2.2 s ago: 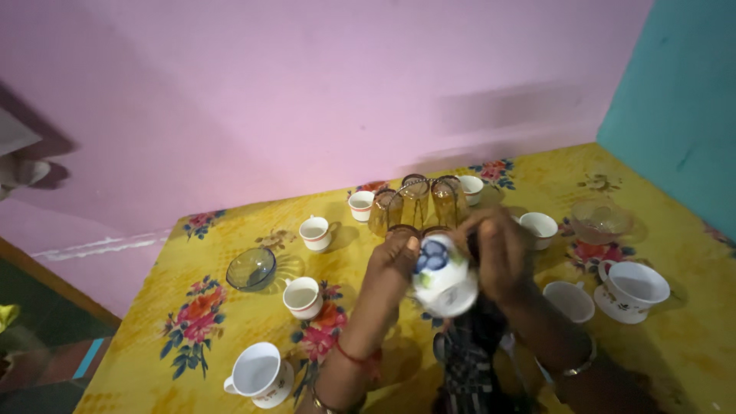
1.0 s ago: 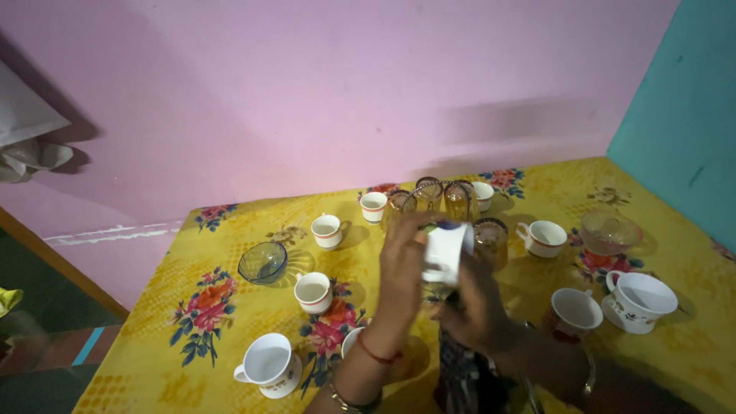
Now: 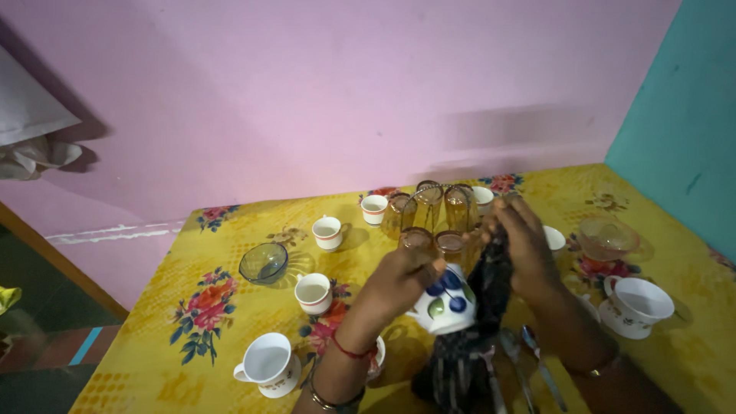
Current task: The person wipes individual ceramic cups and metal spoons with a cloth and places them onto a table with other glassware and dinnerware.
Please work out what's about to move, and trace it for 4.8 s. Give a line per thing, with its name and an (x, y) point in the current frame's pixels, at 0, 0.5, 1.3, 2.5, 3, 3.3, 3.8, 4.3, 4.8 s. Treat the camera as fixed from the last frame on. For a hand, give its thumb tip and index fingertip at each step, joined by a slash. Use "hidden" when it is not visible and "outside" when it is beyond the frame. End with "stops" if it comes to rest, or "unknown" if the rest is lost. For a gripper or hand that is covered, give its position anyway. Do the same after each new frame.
white cup with blue fruit pattern: (446, 300) (428, 266) (428, 256) (435, 279) (422, 261) (423, 268) (426, 269) (432, 291) (298, 243)
dark checked cloth: (469, 339) (451, 360) (451, 356) (438, 353) (433, 354) (434, 354) (448, 352) (443, 366) (477, 343)
left hand: (440, 265)/(429, 280) (431, 253)/(427, 250) (413, 238)/(422, 243) (422, 252)/(424, 238) (416, 249)/(414, 251) (414, 251)/(416, 248) (403, 231)/(416, 240) (434, 268)/(450, 244) (302, 272)/(286, 249)
right hand: (495, 208)/(490, 222) (413, 289)/(420, 218) (409, 279)/(431, 220) (454, 259)/(438, 264) (406, 290)/(414, 218) (404, 295)/(409, 217) (453, 226)/(436, 232) (448, 283)/(458, 282) (543, 232)/(516, 272)

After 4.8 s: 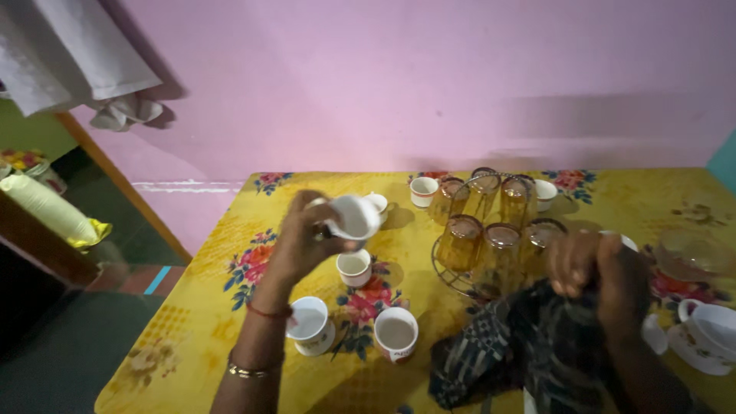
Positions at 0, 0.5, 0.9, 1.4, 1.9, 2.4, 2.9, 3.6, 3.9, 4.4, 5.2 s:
white cup with blue fruit pattern: (353, 220) (285, 270) (284, 270) (297, 275) stops
white flared mug with orange floral print: (311, 325) (311, 325) (311, 325) (314, 325) (362, 324) (460, 292) (461, 292) (502, 305) (487, 292) (472, 276) (486, 283)
dark checked cloth: (529, 345) (528, 343) (521, 343) (515, 353) (510, 343) (482, 378) (491, 377) (495, 372) (488, 384) (485, 374) (514, 341)
left hand: (353, 248)/(340, 224) (283, 288)/(275, 275) (281, 293)/(275, 278) (316, 354)/(313, 327) (350, 325)/(350, 313) (471, 296)/(472, 292) (443, 268)/(463, 267) (466, 265)/(471, 261) (486, 314)/(472, 266) (463, 262)/(472, 253) (474, 269)/(471, 271)
right hand: (624, 239)/(583, 278) (609, 289)/(594, 295) (597, 307)/(599, 285) (560, 337)/(566, 274) (520, 302)/(519, 286) (456, 328)/(461, 256) (463, 312)/(468, 267) (544, 307)/(496, 281) (483, 324)/(483, 296) (474, 313)/(474, 293) (546, 229)/(533, 234)

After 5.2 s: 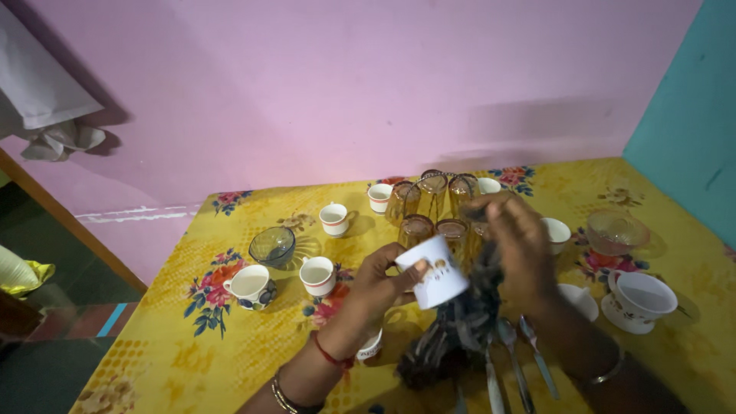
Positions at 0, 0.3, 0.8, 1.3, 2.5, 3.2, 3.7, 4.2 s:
white flared mug with orange floral print: (432, 273) (426, 262) (427, 301) (431, 304) (424, 292) (425, 305) (437, 321) (413, 319)
dark checked cloth: (460, 324) (446, 338) (460, 340) (449, 361) (444, 350) (449, 368) (434, 370) (432, 375)
left hand: (421, 261)/(420, 264) (414, 265)/(416, 266) (416, 299)/(399, 263) (423, 300)/(420, 274) (421, 314)/(416, 300) (412, 349)/(428, 335) (398, 293)/(415, 296) (396, 280)/(415, 282)
right hand: (479, 217)/(470, 223) (428, 265)/(431, 219) (496, 264)/(513, 246) (443, 320)/(430, 313) (423, 322)/(420, 252) (431, 352)/(409, 273) (455, 270)/(440, 265) (419, 350)/(407, 329)

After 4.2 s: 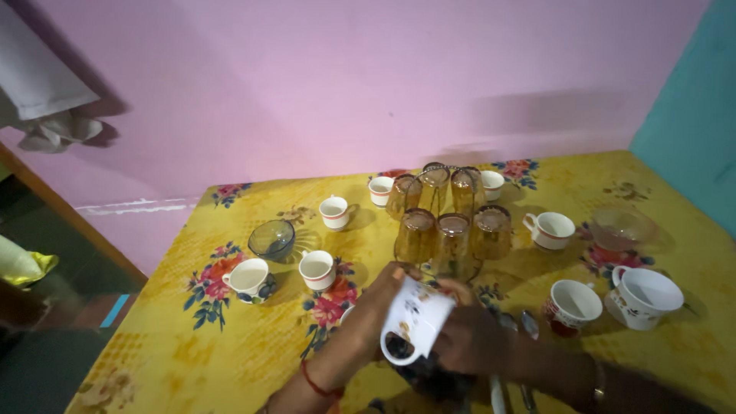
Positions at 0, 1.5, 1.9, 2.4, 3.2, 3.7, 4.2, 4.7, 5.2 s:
white flared mug with orange floral print: (416, 317) (415, 297) (417, 296) (411, 286) (420, 282) (421, 256) (411, 254) (396, 268) (403, 256)
dark checked cloth: (435, 375) (447, 375) (440, 360) (441, 351) (443, 351) (448, 339) (436, 351) (435, 337) (437, 356)
left hand: (399, 278)/(419, 280) (419, 325)/(419, 318) (398, 292)/(415, 285) (384, 252)/(404, 249) (412, 258)/(419, 246) (406, 247)/(405, 250) (403, 250)/(415, 243) (384, 238)/(399, 239) (384, 229)/(399, 230)
right hand: (422, 349)/(410, 328) (422, 331)/(413, 272) (450, 301)/(432, 270) (437, 284)/(423, 257) (430, 271)/(427, 270) (402, 284)/(408, 225) (408, 279)/(414, 239) (445, 271)/(440, 243) (403, 283)/(398, 265)

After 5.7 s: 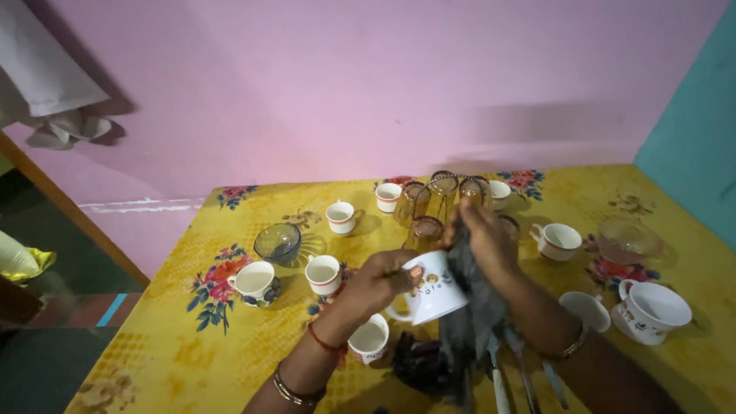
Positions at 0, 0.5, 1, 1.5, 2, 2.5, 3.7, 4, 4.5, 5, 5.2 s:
white flared mug with orange floral print: (432, 287) (397, 260) (405, 256) (408, 290) (404, 253) (421, 281) (405, 271) (417, 288) (389, 302) (403, 295) (403, 280)
dark checked cloth: (458, 328) (436, 361) (431, 360) (437, 341) (440, 346) (439, 352) (430, 363) (435, 351) (424, 357) (415, 363) (430, 353)
left hand: (417, 271)/(422, 272) (401, 265)/(402, 262) (390, 261)/(405, 258) (377, 258)/(394, 261) (362, 244)/(380, 231) (399, 266)/(408, 259) (393, 271)/(409, 274) (390, 262)/(407, 276) (377, 264)/(391, 271) (393, 261)/(412, 262) (393, 264)/(388, 243)
right hand: (465, 200)/(449, 221) (397, 292)/(406, 233) (396, 277)/(393, 231) (447, 220)/(449, 218) (426, 256)/(421, 250) (434, 249)/(427, 260) (394, 301)/(391, 249) (458, 237)/(447, 248) (431, 277)/(404, 272) (408, 328)/(401, 308) (411, 309)/(406, 294)

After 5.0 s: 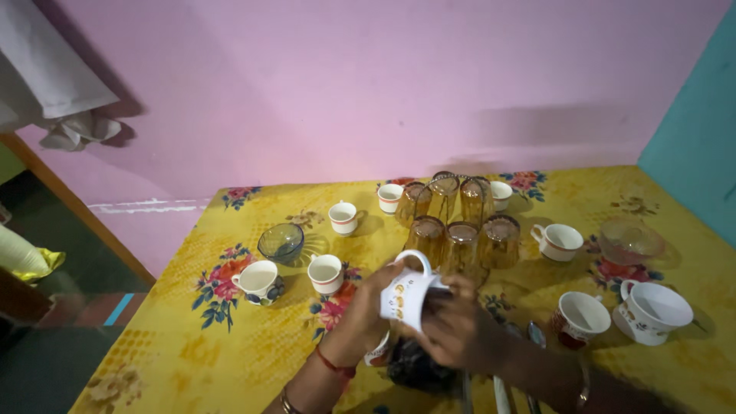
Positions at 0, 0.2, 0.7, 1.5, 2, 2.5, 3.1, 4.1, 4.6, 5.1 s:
white flared mug with orange floral print: (409, 296) (409, 280) (403, 295) (405, 284) (397, 281) (410, 299) (418, 288) (412, 308) (404, 293) (402, 291)
dark checked cloth: (421, 363) (435, 354) (426, 366) (436, 351) (415, 364) (439, 355) (438, 351) (442, 354) (428, 357) (425, 360)
left hand: (400, 262)/(419, 263) (400, 264)/(395, 243) (399, 267)/(397, 280) (378, 270)/(394, 275) (388, 263)/(393, 253) (397, 284)/(406, 268) (400, 288)/(409, 281) (384, 273)/(400, 277) (386, 262)/(405, 266) (391, 263)/(401, 256)
right hand: (414, 328)/(407, 309) (418, 309)/(412, 294) (392, 307)/(403, 253) (426, 265)/(427, 241) (404, 305)/(400, 282) (421, 279)/(421, 285) (407, 299)/(406, 243) (439, 252)/(423, 256) (413, 292)/(408, 282) (408, 325)/(405, 306)

